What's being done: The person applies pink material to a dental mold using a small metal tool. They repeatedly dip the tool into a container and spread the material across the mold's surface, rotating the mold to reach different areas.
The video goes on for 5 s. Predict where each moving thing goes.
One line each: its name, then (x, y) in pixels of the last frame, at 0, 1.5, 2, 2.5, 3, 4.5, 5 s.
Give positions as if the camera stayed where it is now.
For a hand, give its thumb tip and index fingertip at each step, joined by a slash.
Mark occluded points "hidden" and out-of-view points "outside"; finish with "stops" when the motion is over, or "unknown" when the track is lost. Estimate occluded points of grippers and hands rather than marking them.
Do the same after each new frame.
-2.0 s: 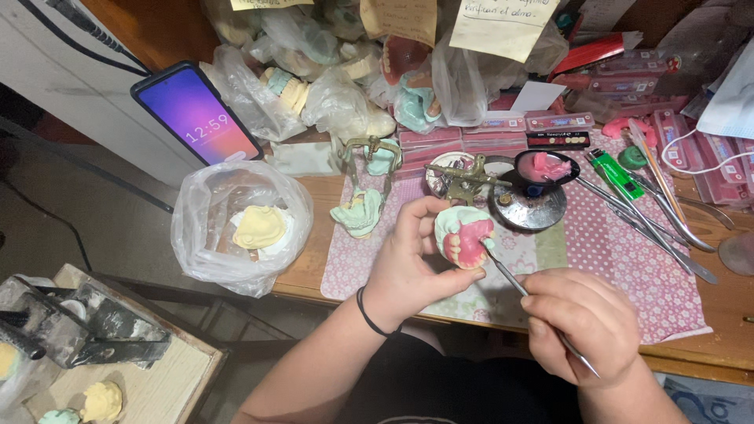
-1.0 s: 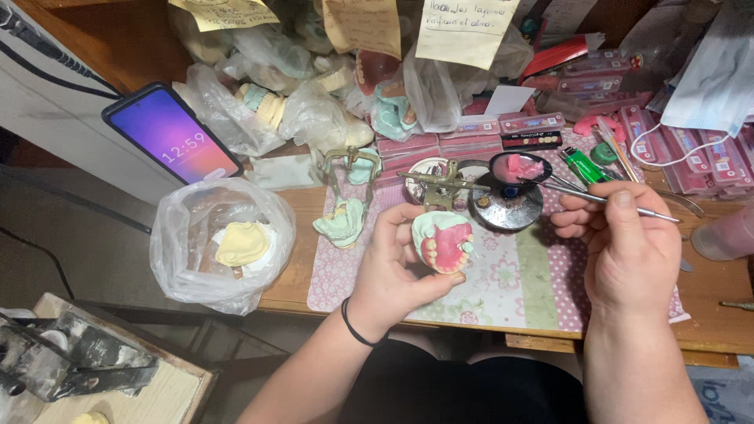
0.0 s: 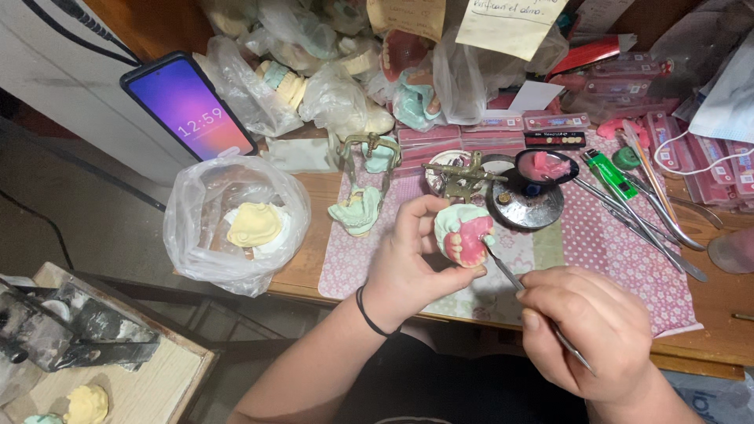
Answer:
slim metal wax spatula: (538, 307) (650, 219) (657, 227) (650, 212) (643, 213) (645, 270) (646, 211)
left hand: (481, 271)/(448, 211) (474, 280)/(462, 215) stops
right hand: (528, 309)/(524, 301) (683, 212)/(647, 209) (680, 220)/(649, 214) (663, 201)/(634, 200) (649, 200)/(625, 201) (656, 270)/(634, 257) (659, 198)/(632, 199)

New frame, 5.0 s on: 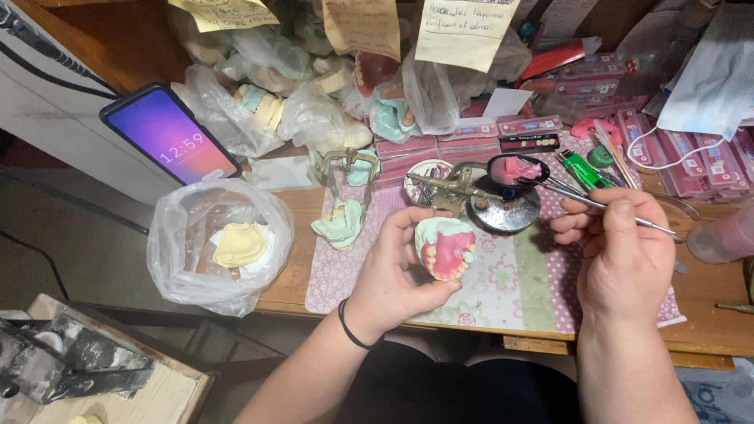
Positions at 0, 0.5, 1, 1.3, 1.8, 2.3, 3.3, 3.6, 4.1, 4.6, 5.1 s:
green dental mold with pink wax and teeth on a metal articulator: (445, 247) (445, 247) (446, 247) (447, 247) (445, 246) (442, 242) (442, 249) (444, 251) (440, 247) (394, 215) (412, 222)
slim metal wax spatula: (610, 210) (609, 214) (550, 269) (541, 271) (542, 294) (533, 307) (619, 230) (617, 230) (627, 222) stops
left hand: (457, 286)/(432, 219) (458, 284)/(433, 219) (458, 287)/(433, 219) (461, 287)/(437, 220) (457, 285)/(433, 218) (457, 279)/(431, 214) (452, 283)/(434, 222) (451, 283)/(434, 225) (456, 282)/(430, 220) (419, 247)/(383, 187) (432, 258)/(402, 193)
right hand: (621, 197)/(598, 199) (625, 209)/(604, 203) (563, 275)/(545, 263) (555, 278)/(538, 267) (550, 306)/(533, 295) (536, 322)/(520, 305) (644, 233)/(621, 222) (642, 233)/(617, 223) (642, 223)/(633, 214) stops

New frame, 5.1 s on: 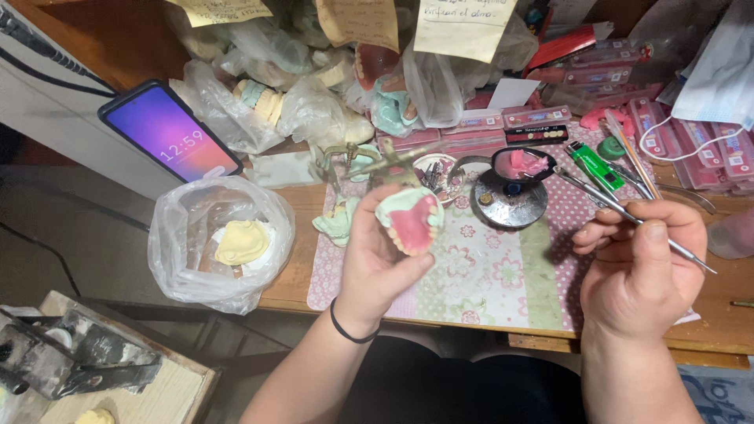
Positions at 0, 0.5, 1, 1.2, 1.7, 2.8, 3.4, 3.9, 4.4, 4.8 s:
green dental mold with pink wax and teeth on a metal articulator: (410, 220) (440, 238) (440, 240) (442, 243) (442, 243) (450, 246) (454, 248) stops
slim metal wax spatula: (636, 221) (638, 220) (633, 220) (632, 220) (633, 219) (602, 207) (567, 249) (562, 255) (556, 263) (627, 207)
left hand: (431, 257)/(399, 190) (450, 271)/(432, 207) (447, 273)/(433, 209) (445, 273)/(435, 213) (445, 274)/(438, 214) (452, 281)/(445, 215) (455, 282)/(451, 215) (453, 284)/(457, 219) (454, 286)/(466, 222) (458, 287)/(454, 220)
right hand: (650, 223)/(640, 212) (652, 222)/(643, 212) (649, 220)/(639, 212) (647, 220)/(637, 212) (648, 221)/(637, 210) (613, 200)/(599, 198) (582, 252)/(569, 242) (569, 259)/(563, 252) (565, 272)/(556, 264) (640, 193)/(616, 196)

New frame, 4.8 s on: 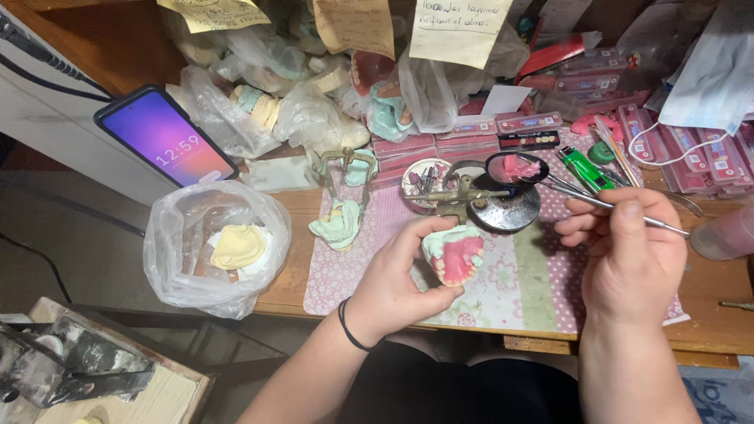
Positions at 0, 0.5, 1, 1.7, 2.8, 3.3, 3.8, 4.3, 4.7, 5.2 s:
slim metal wax spatula: (617, 210) (609, 211) (540, 261) (525, 268) (606, 211) (566, 257) (523, 269) (527, 268) (530, 269) (533, 272)
right hand: (629, 197)/(606, 200) (606, 195)/(591, 197) (555, 271)/(542, 258) (536, 280)/(522, 268) (609, 196)/(592, 200) (568, 263)/(555, 252) (533, 279)/(520, 266) (536, 277)/(524, 266) stops

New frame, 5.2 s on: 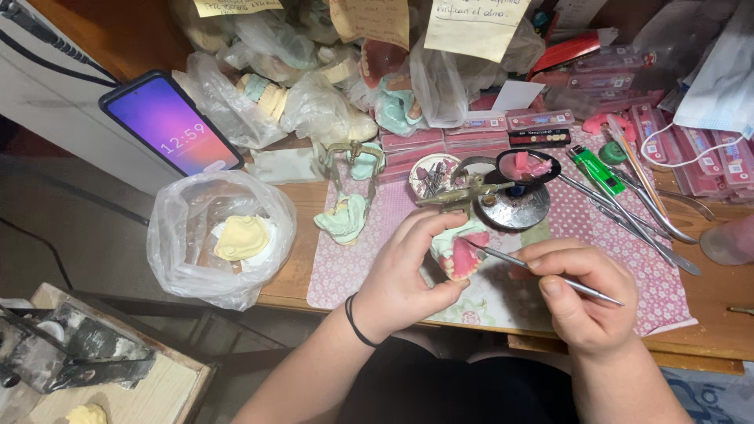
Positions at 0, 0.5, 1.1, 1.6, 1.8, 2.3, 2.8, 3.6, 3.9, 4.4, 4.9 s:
slim metal wax spatula: (544, 272) (622, 208) (574, 244) (554, 258) (548, 258) (560, 256) (578, 255) (629, 232) (629, 233) (623, 213) (624, 234)
right hand: (549, 279)/(536, 269) (635, 195)/(613, 197) (594, 245)/(576, 238) (563, 263)/(550, 252) (561, 266)/(548, 256) (573, 262)/(560, 252) (591, 258)/(580, 250) (654, 233)/(629, 224) (654, 237)/(629, 226) (633, 206)/(617, 201) (632, 232)/(611, 220)

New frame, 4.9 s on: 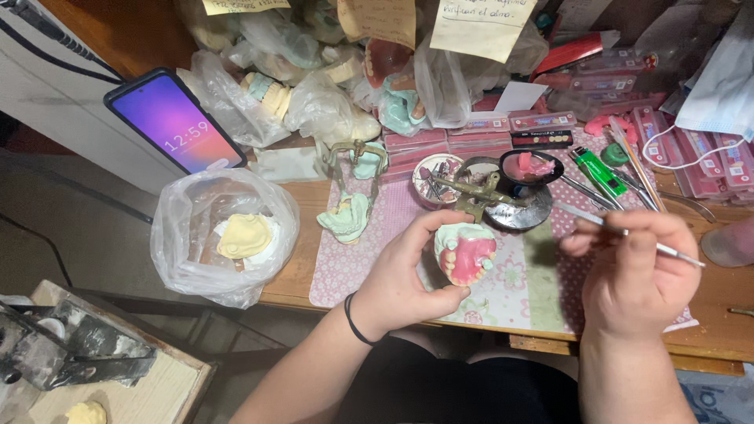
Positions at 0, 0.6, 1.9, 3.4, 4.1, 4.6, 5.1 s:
green dental mold with pink wax and teeth on a metal articulator: (465, 252) (470, 259) (470, 261) (456, 251) (458, 262) (473, 273) (469, 280)
slim metal wax spatula: (628, 234) (548, 279) (560, 271) (613, 258) (565, 257) (556, 278) (543, 271)
left hand: (456, 289)/(463, 219) (463, 292)/(469, 225) (463, 299)/(470, 226) (450, 284)/(450, 217) (436, 286)/(468, 232) (453, 284)/(484, 247) (483, 318)/(480, 254)
right hand: (636, 232)/(614, 221) (563, 291)/(543, 278) (576, 286)/(558, 269) (611, 283)/(586, 257) (474, 296)/(533, 292) (490, 305)/(538, 308) (488, 307)/(529, 303)

